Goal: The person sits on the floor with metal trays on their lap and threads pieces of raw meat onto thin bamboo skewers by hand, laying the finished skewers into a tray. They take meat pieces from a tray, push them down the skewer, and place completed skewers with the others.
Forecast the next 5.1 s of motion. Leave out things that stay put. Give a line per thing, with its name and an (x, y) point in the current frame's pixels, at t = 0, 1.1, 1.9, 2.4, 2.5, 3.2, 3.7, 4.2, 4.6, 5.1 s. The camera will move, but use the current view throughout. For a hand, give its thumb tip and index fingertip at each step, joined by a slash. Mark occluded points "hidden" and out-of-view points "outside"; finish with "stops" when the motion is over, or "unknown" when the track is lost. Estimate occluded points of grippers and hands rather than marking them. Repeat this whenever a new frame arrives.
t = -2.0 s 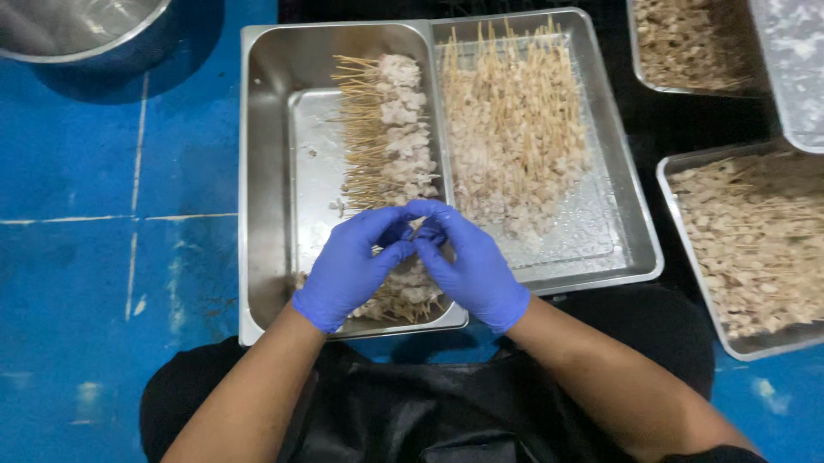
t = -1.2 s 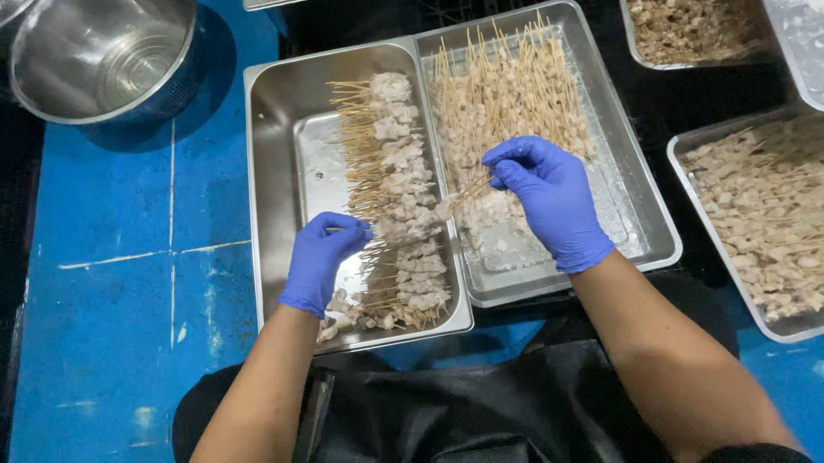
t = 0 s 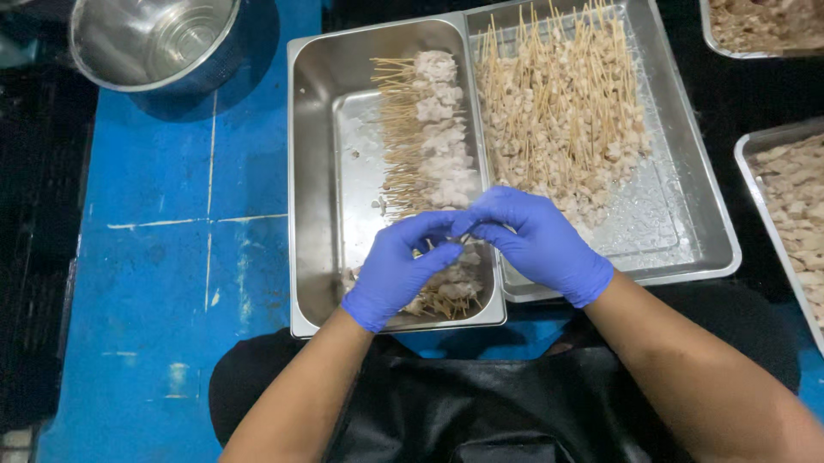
small bunch of meat skewers: (465, 244) (513, 191) (460, 269) hidden hidden hidden hidden hidden hidden hidden
left hand: (455, 251)/(459, 222) (421, 278)/(423, 271) (452, 258)/(456, 233) (422, 268)/(421, 263) (415, 264)/(414, 259) (421, 284)/(412, 279) (410, 261)/(403, 259) (420, 243)/(414, 242) (418, 238)/(411, 235) (427, 237)/(423, 232)
right hand: (473, 235)/(461, 227) (552, 159)/(552, 124) (457, 250)/(448, 221) (549, 166)/(544, 138) (556, 161)/(550, 136) (571, 146)/(565, 141) (492, 154)/(496, 133) (486, 147)/(492, 128) (499, 154)/(497, 151) (547, 143)/(544, 133)

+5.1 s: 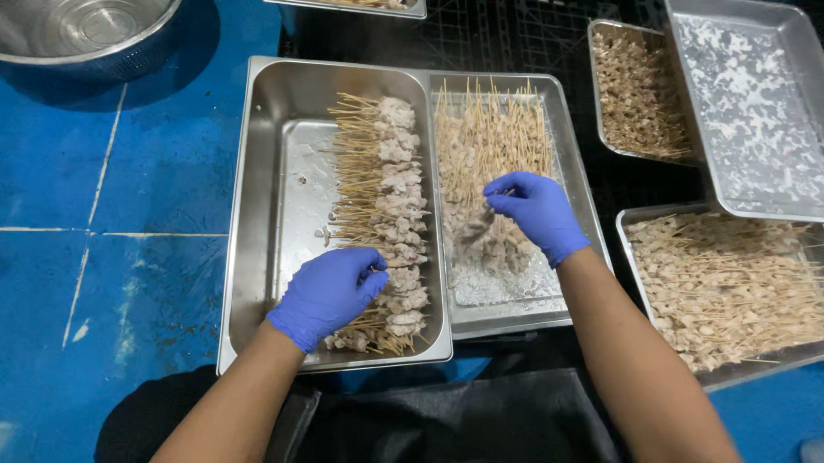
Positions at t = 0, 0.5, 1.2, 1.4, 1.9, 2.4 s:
small bunch of meat skewers: (478, 228) (485, 255) (471, 265) (503, 256) (508, 242) hidden
bamboo meat skewer: hidden hidden hidden (415, 257) (392, 285) hidden
left hand: (385, 275)/(378, 270) (448, 272)/(452, 252) (449, 251)/(450, 238) (389, 235)/(392, 227) (347, 276)/(351, 270) (336, 289)/(339, 281)
right hand: (491, 202)/(488, 193) (513, 241)/(513, 233) (494, 254)/(496, 245) (533, 227)/(534, 218) (537, 217)/(543, 210) (516, 231)/(519, 224)

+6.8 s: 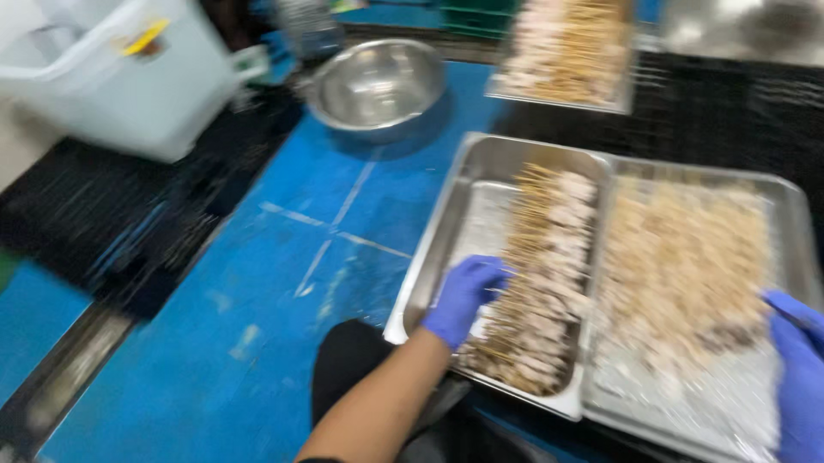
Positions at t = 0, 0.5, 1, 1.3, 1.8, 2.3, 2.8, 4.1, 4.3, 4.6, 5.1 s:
small bunch of meat skewers: (734, 336) (742, 336) (750, 337) (756, 347) hidden hidden hidden (695, 372) (697, 367) hidden hidden
bamboo meat skewer: (556, 292) (559, 290) (560, 327) (542, 332) hidden hidden hidden hidden hidden hidden hidden
left hand: (497, 271)/(499, 268) (505, 264)/(508, 261) (518, 293)/(515, 289) (510, 308)/(504, 303) (480, 318)/(480, 311) (555, 314)/(552, 304) (603, 374)/(606, 359) (501, 308)/(501, 305) (502, 314)/(501, 311) (515, 316)/(512, 302) (479, 283)/(472, 268)

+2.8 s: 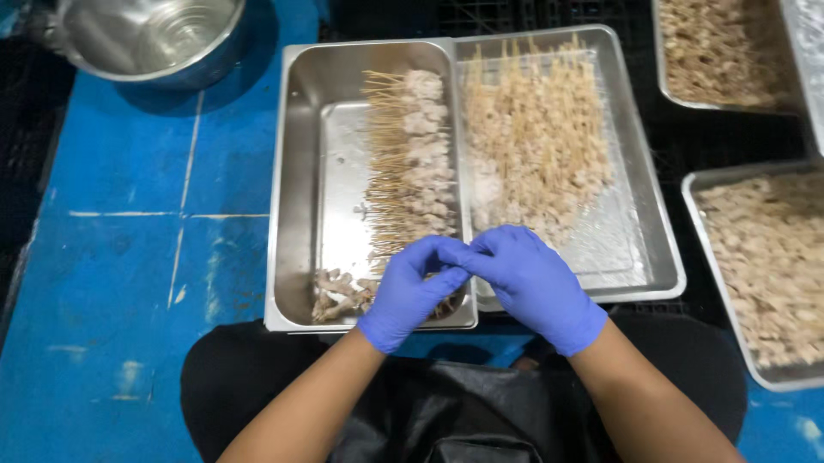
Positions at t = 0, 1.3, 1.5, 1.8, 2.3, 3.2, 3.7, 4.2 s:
left hand: (464, 272)/(464, 255) (370, 235)/(371, 232) (374, 241)/(372, 237) (381, 240)/(375, 227) (330, 221)/(319, 207) (354, 205)/(346, 193) (352, 200)/(344, 191) (348, 197)/(341, 188)
right hand: (491, 268)/(442, 248) (540, 200)/(540, 172) (537, 203)/(538, 176) (461, 217)/(454, 194) (379, 229)/(359, 219) (503, 187)/(509, 192) (494, 174)/(506, 171) (508, 170)/(519, 173)

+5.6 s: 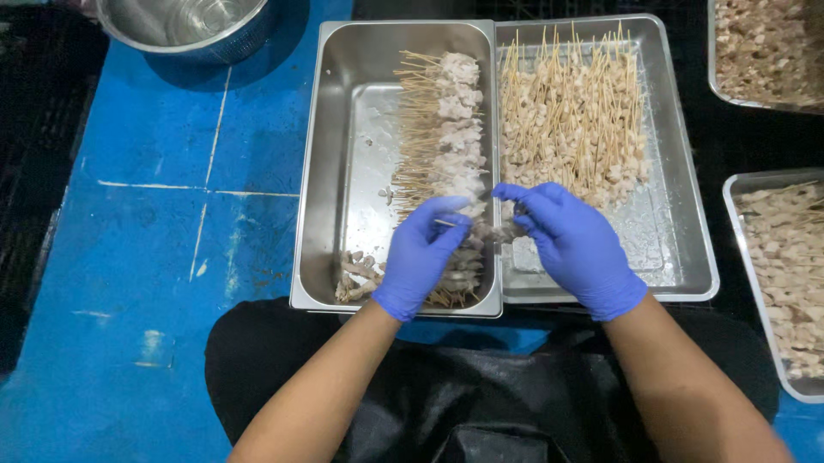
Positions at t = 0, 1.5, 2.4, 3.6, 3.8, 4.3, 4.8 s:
small bunch of meat skewers: (503, 231) (481, 250) (539, 204) (469, 247) (477, 222) (511, 226) (478, 226)
bamboo meat skewer: hidden hidden hidden hidden (452, 240) (449, 262) (454, 270)
left hand: (463, 228)/(462, 201) (486, 256)/(486, 224) (415, 265)/(413, 259) (470, 253)/(470, 216) (447, 237)/(447, 216) (425, 260)/(422, 255) (417, 278)/(422, 272)
right hand: (520, 222)/(499, 192) (485, 260)/(465, 232) (548, 189)/(543, 162) (480, 248)/(474, 226) (492, 230)/(490, 208) (547, 183)/(548, 161) (497, 221)/(496, 204)

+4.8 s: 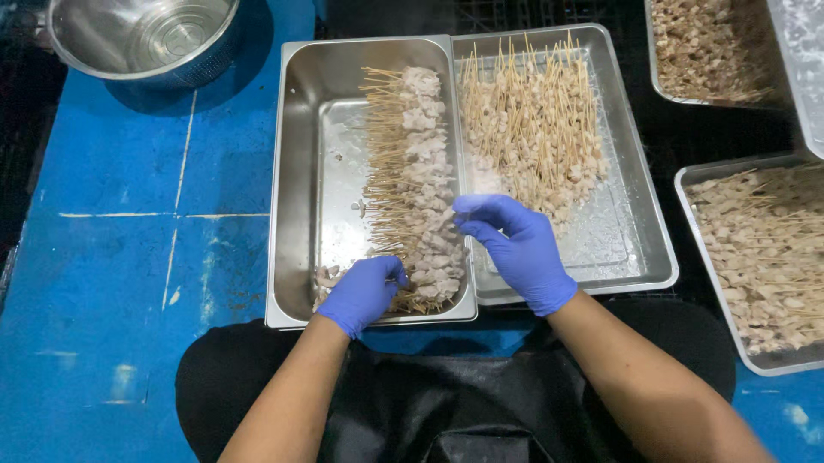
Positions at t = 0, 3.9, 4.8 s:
small bunch of meat skewers: (449, 231) (529, 184) (503, 212)
right hand: (467, 225)/(464, 209) (566, 160)/(563, 147) (527, 181)/(522, 172)

